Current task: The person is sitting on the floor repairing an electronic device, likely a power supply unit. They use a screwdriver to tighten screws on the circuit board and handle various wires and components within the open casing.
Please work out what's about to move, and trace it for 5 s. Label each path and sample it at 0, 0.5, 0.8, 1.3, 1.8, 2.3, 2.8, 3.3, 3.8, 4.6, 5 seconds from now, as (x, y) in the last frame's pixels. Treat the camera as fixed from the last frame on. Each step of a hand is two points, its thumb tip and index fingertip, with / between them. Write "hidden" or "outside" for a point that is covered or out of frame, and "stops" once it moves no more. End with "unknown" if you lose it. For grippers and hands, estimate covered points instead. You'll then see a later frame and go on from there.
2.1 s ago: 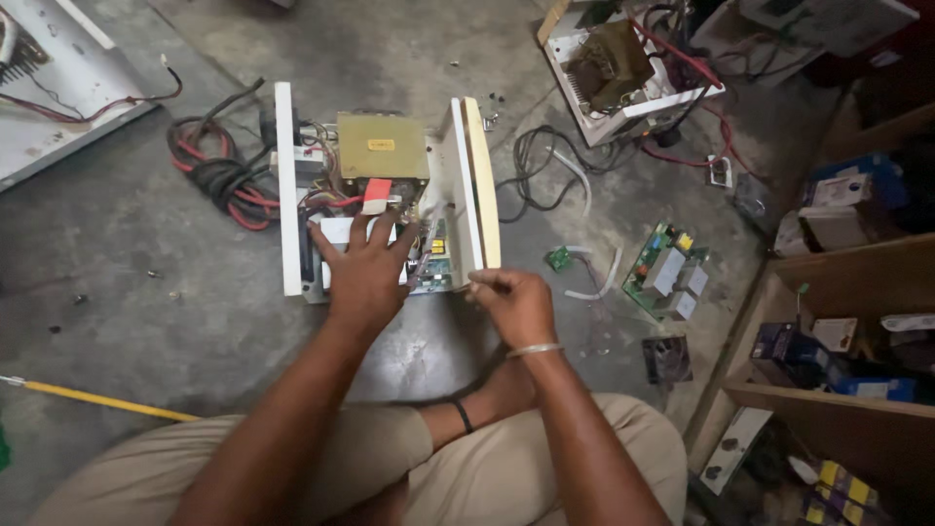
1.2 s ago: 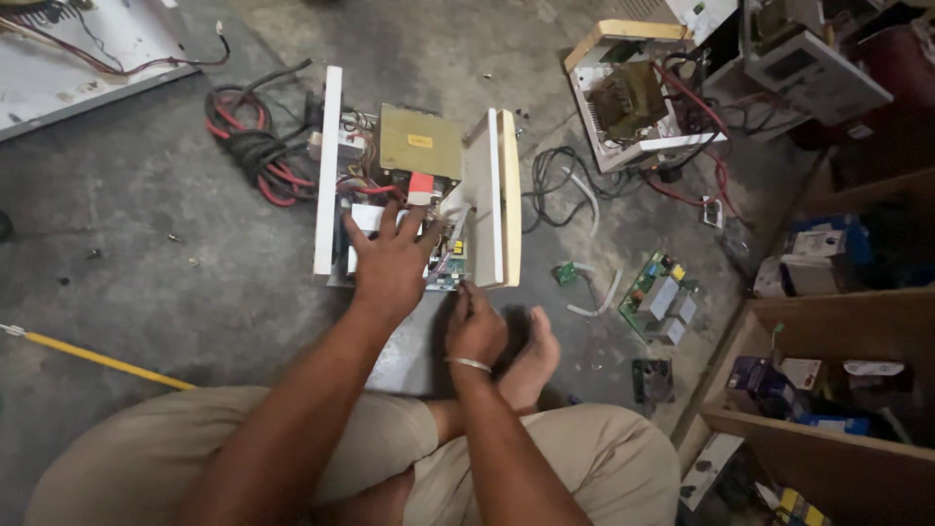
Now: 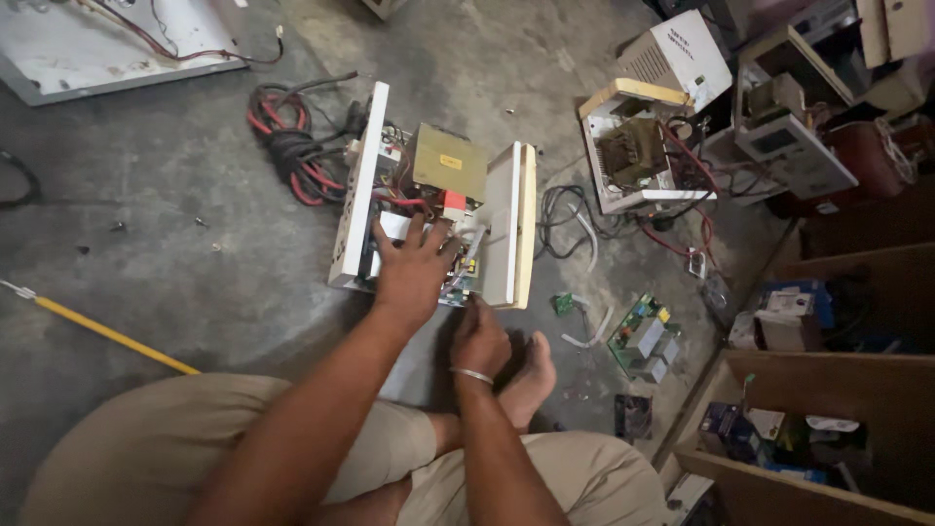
yellow screwdriver shaft: (111, 333) (111, 333) (111, 333) (111, 333) (111, 333) (111, 333) (111, 333) (111, 333) (292, 365) (601, 321) (554, 305)
right hand: (471, 303)/(472, 295) (471, 303)/(473, 295) (474, 301)/(474, 292) (472, 305)/(475, 295) (473, 301)/(477, 293) (479, 301)/(489, 299) (427, 350)/(434, 336) (191, 375)/(140, 365) (318, 360)/(311, 344) (566, 318)/(565, 306) (533, 305)/(528, 297)

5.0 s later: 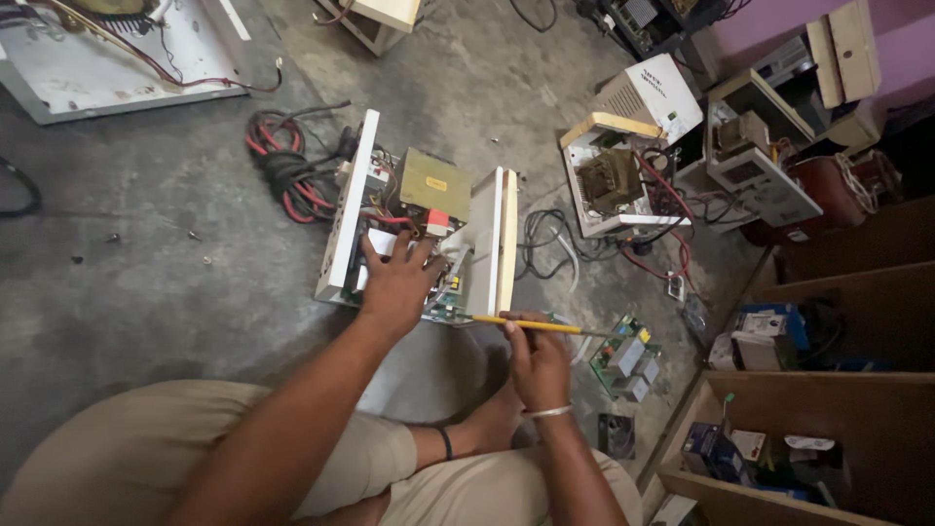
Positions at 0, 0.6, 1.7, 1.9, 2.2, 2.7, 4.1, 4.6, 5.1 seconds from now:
yellow screwdriver shaft: (532, 324) (526, 325) (525, 306) (522, 304) (522, 306) (527, 301) (532, 315) stops
left hand: (417, 286)/(440, 258) (418, 284)/(440, 259) (415, 289)/(440, 258) (416, 292)/(438, 258) (413, 290)/(440, 257) (412, 296)/(440, 256) (498, 342)/(505, 309) (570, 349)/(557, 314) (388, 317)/(366, 302)
right hand: (511, 324)/(507, 317) (505, 324)/(502, 317) (520, 301)/(526, 302) (521, 300)/(518, 288) (527, 298)/(524, 289) (526, 299)/(525, 292) (528, 311)/(531, 293) (504, 311)/(505, 298) (519, 313)/(520, 307)

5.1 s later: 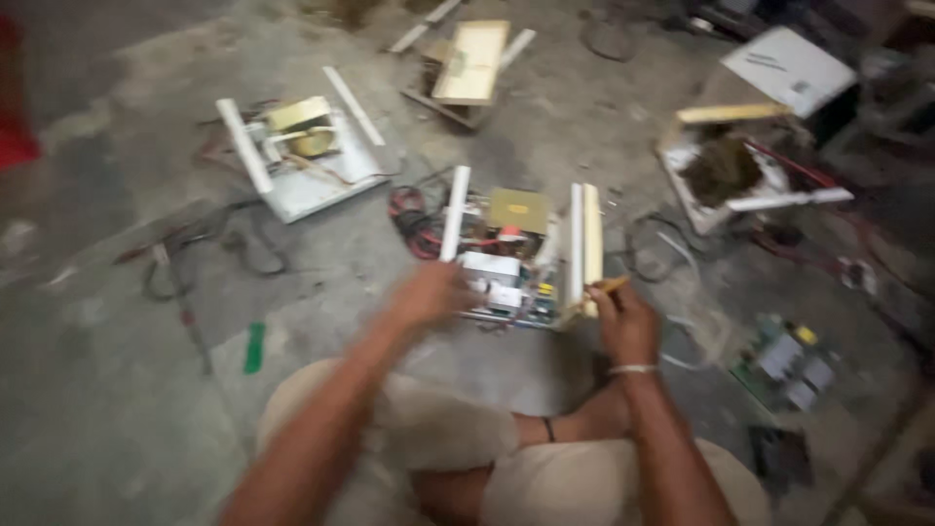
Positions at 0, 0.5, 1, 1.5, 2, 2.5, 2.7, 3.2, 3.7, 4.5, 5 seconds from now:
yellow screwdriver shaft: (605, 288) (594, 285) (585, 286) (587, 285) (580, 283) (573, 281) (571, 281) hidden hidden hidden hidden
green screwdriver handle: (254, 348) (272, 322) (631, 213) (671, 224) (655, 243) (650, 245) (648, 246) hidden hidden hidden hidden
left hand: (478, 298)/(465, 292) (287, 331)/(255, 322) (639, 217)/(644, 170) (681, 239)/(706, 194) (662, 263)/(677, 231) (658, 199)/(655, 223) (682, 197)/(669, 247) (659, 186)/(658, 226) (655, 224)/(655, 258) (656, 240)/(654, 258) (672, 235)/(671, 264)
right hand: (592, 287)/(596, 284) (582, 291)/(586, 285) (575, 293)/(577, 283) (577, 294)/(580, 281) (577, 295)/(577, 285) (566, 298)/(572, 294) (567, 294)/(569, 291) (567, 290)/(569, 288) (590, 274)/(574, 285) (591, 280)/(591, 273) (586, 293)/(589, 277)

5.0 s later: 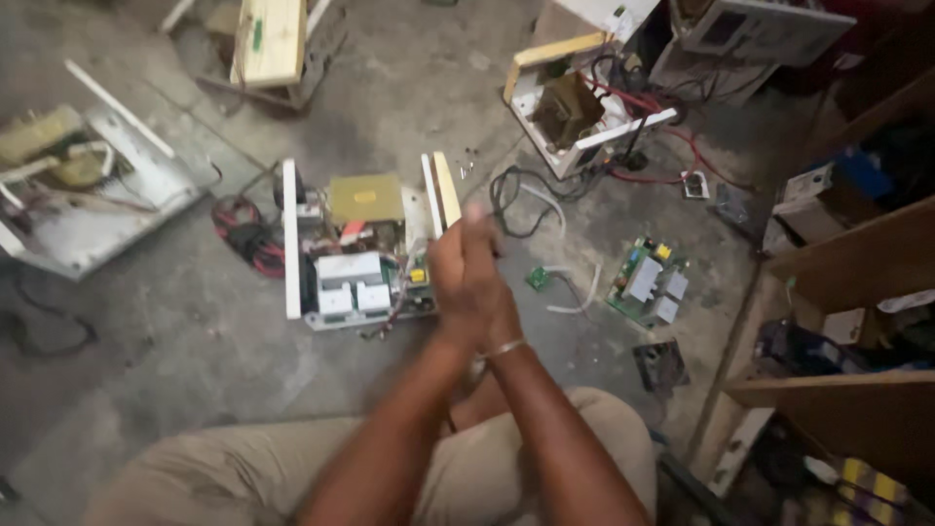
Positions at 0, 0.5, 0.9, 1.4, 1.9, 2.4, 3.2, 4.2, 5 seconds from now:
green screwdriver handle: hidden hidden hidden hidden hidden hidden hidden (342, 311) (262, 279)
left hand: (498, 209)/(510, 236) (521, 214)/(510, 255) (536, 219)/(513, 262) (512, 231)/(508, 258) (464, 207)/(481, 234) (492, 206)/(498, 241) (490, 206)/(492, 243) (360, 332)/(370, 313) (295, 299)/(304, 287)
right hand: (452, 275)/(454, 255) (455, 269)/(459, 248) (489, 259)/(465, 245) (464, 283)/(469, 248) (525, 233)/(516, 207) (507, 251)/(507, 212) (537, 228)/(540, 196) (338, 335)/(329, 289) (252, 290)/(245, 243)

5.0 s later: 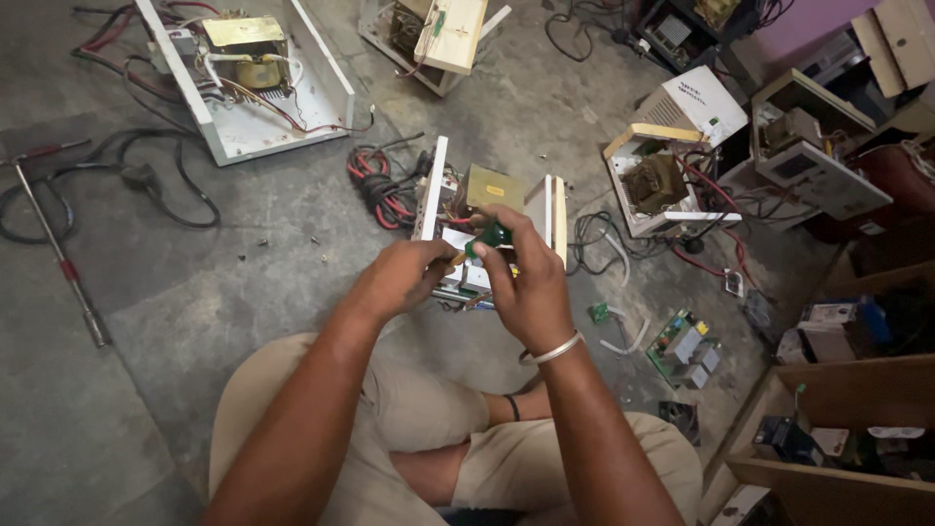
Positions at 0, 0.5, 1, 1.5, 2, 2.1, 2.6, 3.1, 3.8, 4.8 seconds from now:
green screwdriver handle: (489, 238) (478, 231) (472, 228) (471, 233) (468, 223) (464, 224) (464, 221) (462, 231) (460, 227) (447, 235)
right hand: (476, 244)/(490, 206) (465, 240)/(473, 198) (455, 238)/(464, 195) (447, 243)/(456, 187) (446, 237)/(464, 169) (446, 235)/(446, 181) (447, 233)/(444, 179) (445, 237)/(439, 187) (445, 244)/(429, 190) (433, 217)/(422, 204)

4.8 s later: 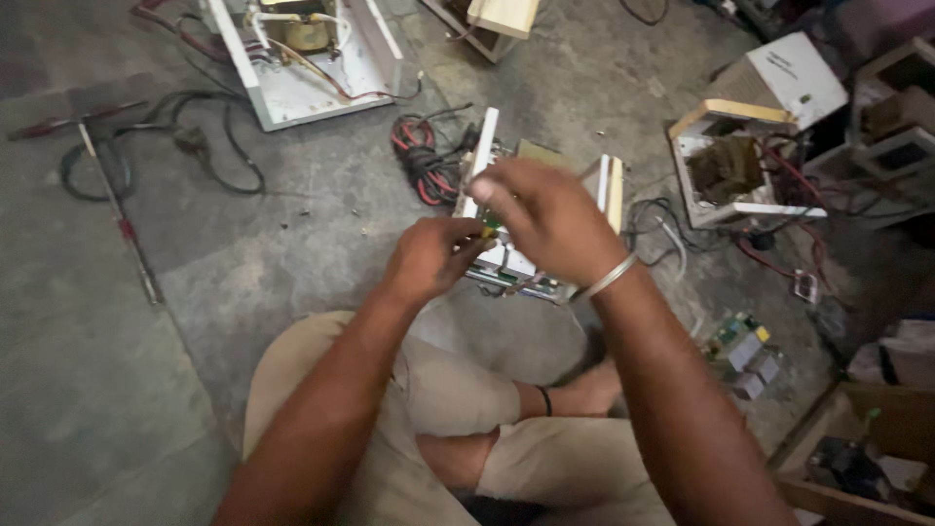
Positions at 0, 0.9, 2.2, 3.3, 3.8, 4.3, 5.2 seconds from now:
yellow screwdriver shaft: (485, 235) hidden (428, 198) hidden hidden hidden (408, 226)
green screwdriver handle: (494, 216) hidden (361, 108) hidden hidden hidden (415, 139)
loose green circuit board with silver heat sinks: (742, 355) (742, 355) (742, 355) (742, 355) (723, 347) (714, 338) (714, 338)
black square cooling fan: (718, 423) (718, 423) (718, 423) (718, 423) (718, 423) (772, 427) (732, 442)
left hand: (491, 246)/(485, 237) (484, 245)/(492, 231) (442, 200)/(436, 197) (615, 351)/(607, 340) (591, 331)/(600, 346) (618, 341)/(616, 347) (637, 403)/(630, 344)
right hand: (480, 196)/(468, 180) (536, 164)/(532, 145) (635, 250)/(641, 232) (656, 307)/(663, 291) (721, 381)/(718, 375) (742, 418)/(781, 427) (667, 431)/(684, 405)

